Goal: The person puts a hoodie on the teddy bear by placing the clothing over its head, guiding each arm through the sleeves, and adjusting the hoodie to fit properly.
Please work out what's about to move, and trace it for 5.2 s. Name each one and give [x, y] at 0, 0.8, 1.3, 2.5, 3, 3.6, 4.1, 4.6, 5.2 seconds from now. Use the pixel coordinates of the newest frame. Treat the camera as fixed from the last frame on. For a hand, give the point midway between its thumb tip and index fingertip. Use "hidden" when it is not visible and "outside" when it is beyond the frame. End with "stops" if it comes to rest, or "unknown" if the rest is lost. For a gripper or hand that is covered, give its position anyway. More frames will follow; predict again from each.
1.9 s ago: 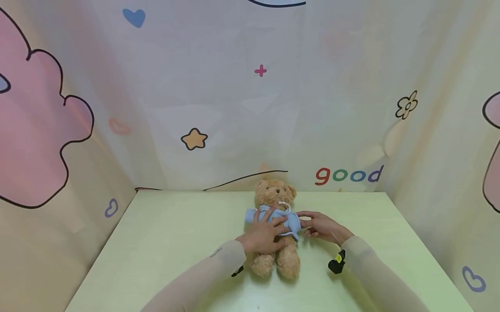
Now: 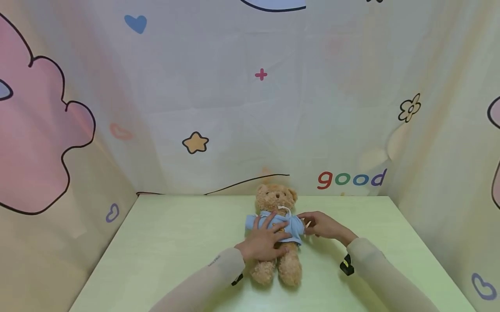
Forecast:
right hand: [298, 219] [296, 217] [298, 209] [290, 217] [278, 224] [271, 231] [268, 230] unknown

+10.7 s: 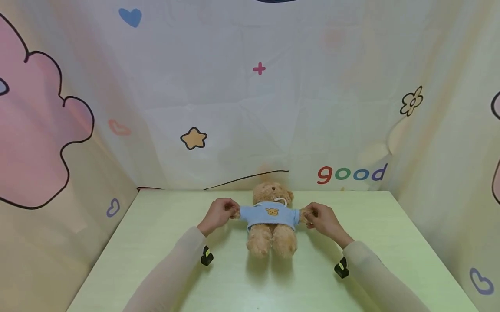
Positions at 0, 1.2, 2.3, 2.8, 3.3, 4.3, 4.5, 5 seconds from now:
light blue toy hoodie: [271, 215] [270, 211] [271, 205] [270, 216] [271, 207] [270, 217] [270, 218] [270, 211]
left hand: [242, 206] [260, 207] [267, 210] [265, 227] [262, 200] [264, 201] [265, 199] [251, 212]
right hand: [303, 210] [280, 208] [281, 215] [281, 228] [278, 195] [276, 200] [277, 202] [279, 205]

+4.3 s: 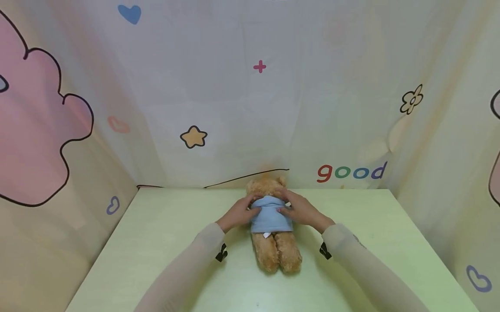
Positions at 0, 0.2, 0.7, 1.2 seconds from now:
left hand: [264, 199] [264, 197] [251, 210] unknown

